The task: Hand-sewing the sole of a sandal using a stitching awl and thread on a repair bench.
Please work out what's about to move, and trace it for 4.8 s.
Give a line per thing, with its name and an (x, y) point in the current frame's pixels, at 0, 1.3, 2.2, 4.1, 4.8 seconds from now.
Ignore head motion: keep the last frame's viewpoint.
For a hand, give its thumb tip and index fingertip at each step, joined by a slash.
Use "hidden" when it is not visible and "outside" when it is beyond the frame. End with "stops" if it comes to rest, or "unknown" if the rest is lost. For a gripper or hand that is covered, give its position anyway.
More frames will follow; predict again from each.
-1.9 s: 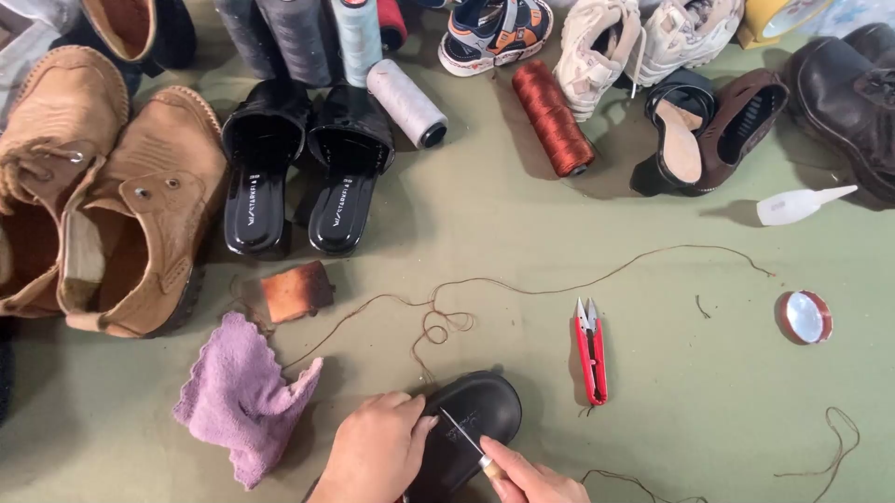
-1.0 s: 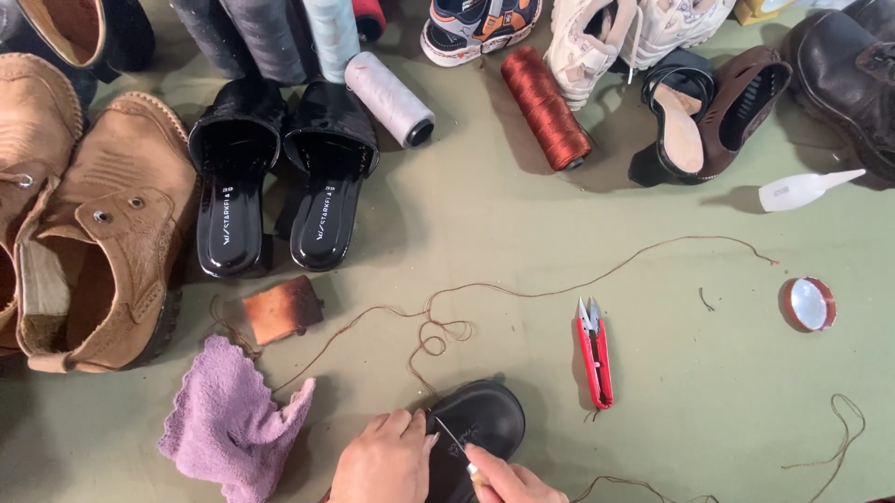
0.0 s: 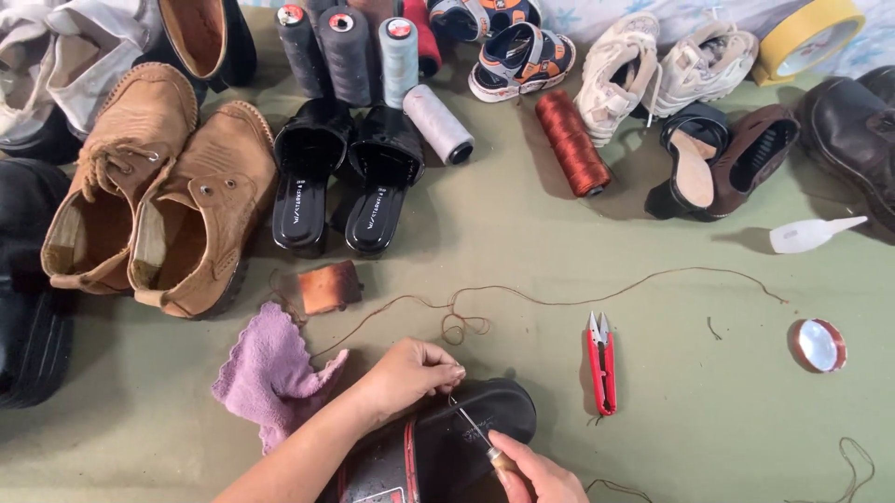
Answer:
wooden-handled stitching awl: (495, 454) (493, 455) (492, 455) hidden (547, 492)
left hand: (462, 371)/(460, 382) (435, 381)/(443, 340) (458, 417)/(454, 390) (459, 424)/(452, 401) (448, 424)/(442, 382)

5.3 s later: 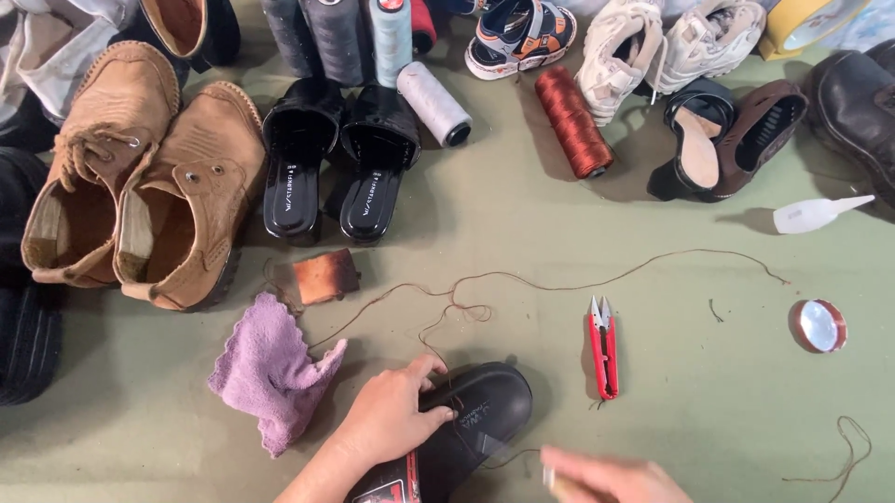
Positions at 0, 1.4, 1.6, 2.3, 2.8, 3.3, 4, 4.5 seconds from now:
wooden-handled stitching awl: hidden (532, 466) (537, 460) (524, 443) (528, 442) (598, 416) (583, 362) (578, 359)
long brown sewing thread: hidden (449, 309) (452, 307) (452, 310) (452, 309) (456, 310) (470, 319) (467, 319)
left hand: (451, 415)/(443, 379) (448, 413)/(439, 388) (453, 414)/(442, 386) (472, 400)/(473, 403) (470, 400)/(464, 408) (467, 414)/(463, 421) (422, 407)/(449, 427) (426, 404)/(432, 418)

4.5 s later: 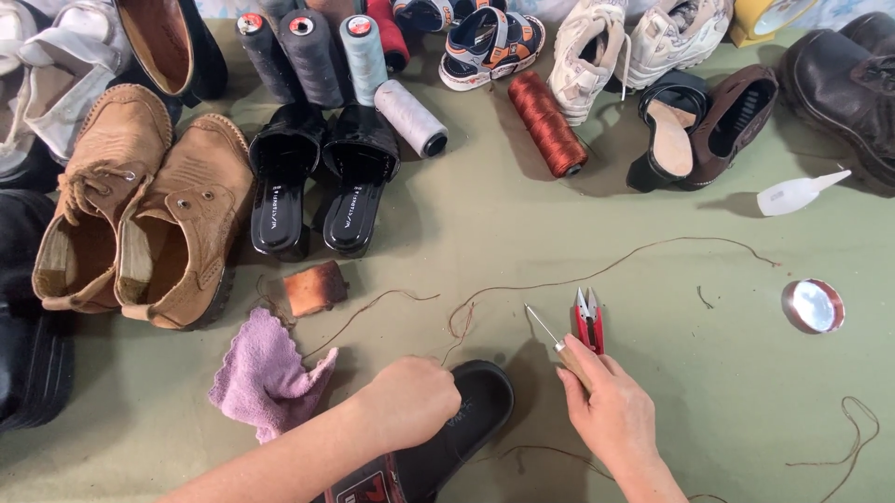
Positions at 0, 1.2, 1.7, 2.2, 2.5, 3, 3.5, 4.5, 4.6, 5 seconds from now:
wooden-handled stitching awl: (565, 352) (565, 358) (565, 358) (565, 358) (565, 358) (565, 358) (565, 358) (564, 356) (567, 348) (579, 367)
long brown sewing thread: (454, 319) hidden (455, 318) (407, 269) (409, 282) (420, 285) stops
left hand: (418, 404)/(424, 417) (418, 365)/(411, 376) (438, 367)/(431, 379) (394, 274)/(391, 266) (445, 373)/(432, 385) (454, 351)/(451, 365) (453, 342)/(445, 358) (414, 413)/(421, 382) (415, 409)/(425, 383) (430, 401)/(436, 378)

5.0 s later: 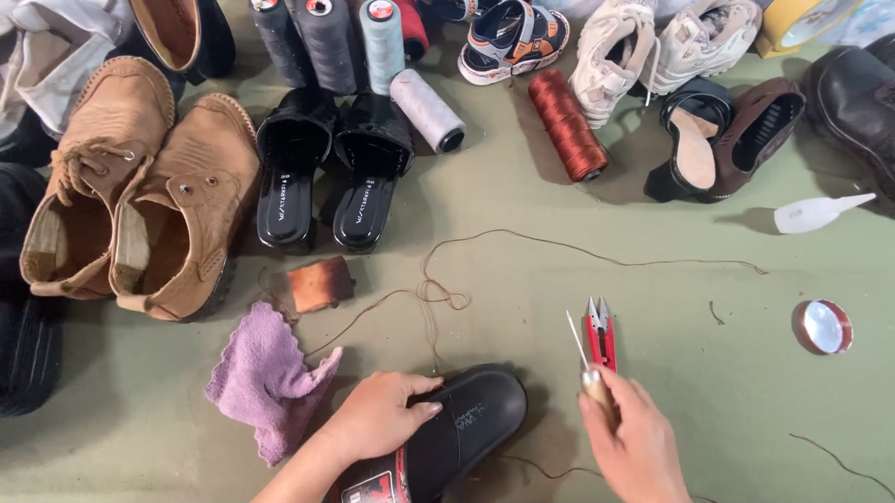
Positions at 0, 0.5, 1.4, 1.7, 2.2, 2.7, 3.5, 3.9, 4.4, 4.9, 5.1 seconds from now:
wooden-handled stitching awl: (592, 381) (513, 451) (508, 451) (506, 452) (506, 450) (505, 451) (504, 451) (501, 449) (490, 446) (479, 443) (475, 440)
black slide sandal with red-trimmed strap: (434, 444) (438, 446) (438, 443) (439, 443) (439, 442) (440, 441) (439, 442) (442, 441) (456, 431) stops
right hand: (583, 402)/(585, 375) (520, 472)/(514, 430) (515, 475)/(511, 433) (516, 472)/(507, 429) (518, 471)/(506, 428) (520, 474)/(502, 430) (518, 472)/(502, 431) (511, 472)/(498, 429) (495, 464)/(485, 428) (478, 461)/(474, 426) (477, 460)/(473, 419)

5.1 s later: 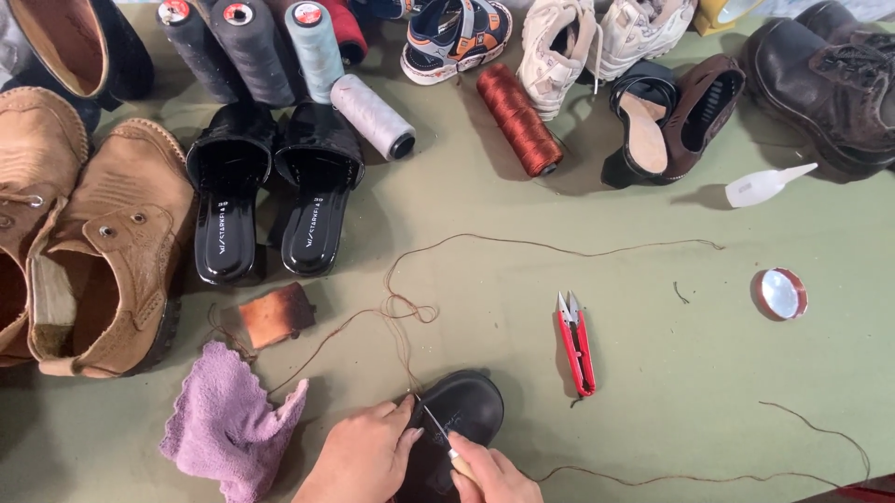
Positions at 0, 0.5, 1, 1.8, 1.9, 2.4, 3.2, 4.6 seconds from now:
wooden-handled stitching awl: (456, 457) (461, 450) (472, 453) (472, 453) (472, 453) (471, 455) (463, 441) (474, 450)
black slide sandal with red-trimmed strap: (434, 447) (404, 456) (405, 468) stops
left hand: (415, 433)/(409, 397) (388, 389)/(401, 382) (401, 370)/(393, 376) (416, 383)/(408, 397) (415, 382)/(410, 393) (429, 379)/(403, 416) (407, 356)/(406, 368) (436, 387)/(430, 394)
right hand: (461, 476)/(453, 435) (464, 467)/(456, 427) (474, 473)/(466, 429) (474, 474)/(467, 429) (474, 475)/(467, 429) (472, 478)/(466, 430) (464, 477)/(467, 427) (480, 470)/(469, 429)

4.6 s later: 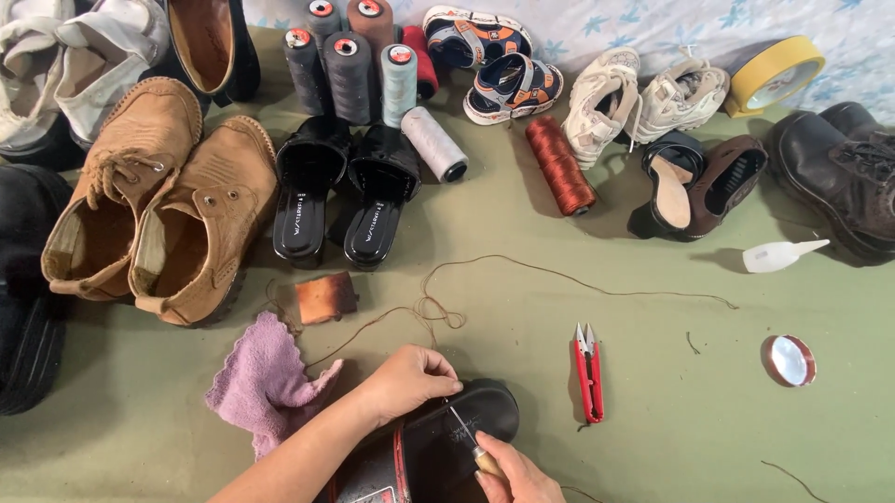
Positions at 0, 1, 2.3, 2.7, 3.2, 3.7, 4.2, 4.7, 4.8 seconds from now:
wooden-handled stitching awl: (482, 456) (482, 459) (480, 477) (490, 490) (471, 457) (461, 445) (467, 442) stops
left hand: (459, 386)/(453, 391) (444, 425)/(454, 387) (441, 430)/(446, 398) (442, 433)/(450, 406) (434, 423)/(425, 360) (427, 423)/(416, 359) (418, 360)/(414, 346) (430, 353)/(425, 343) (427, 361)/(408, 383)
right hand: (486, 476)/(481, 435) (484, 481)/(478, 439) (487, 490)/(477, 463) (487, 478)/(480, 480) (472, 473)/(470, 441) (461, 455)/(458, 430) (469, 457)/(464, 427) stops

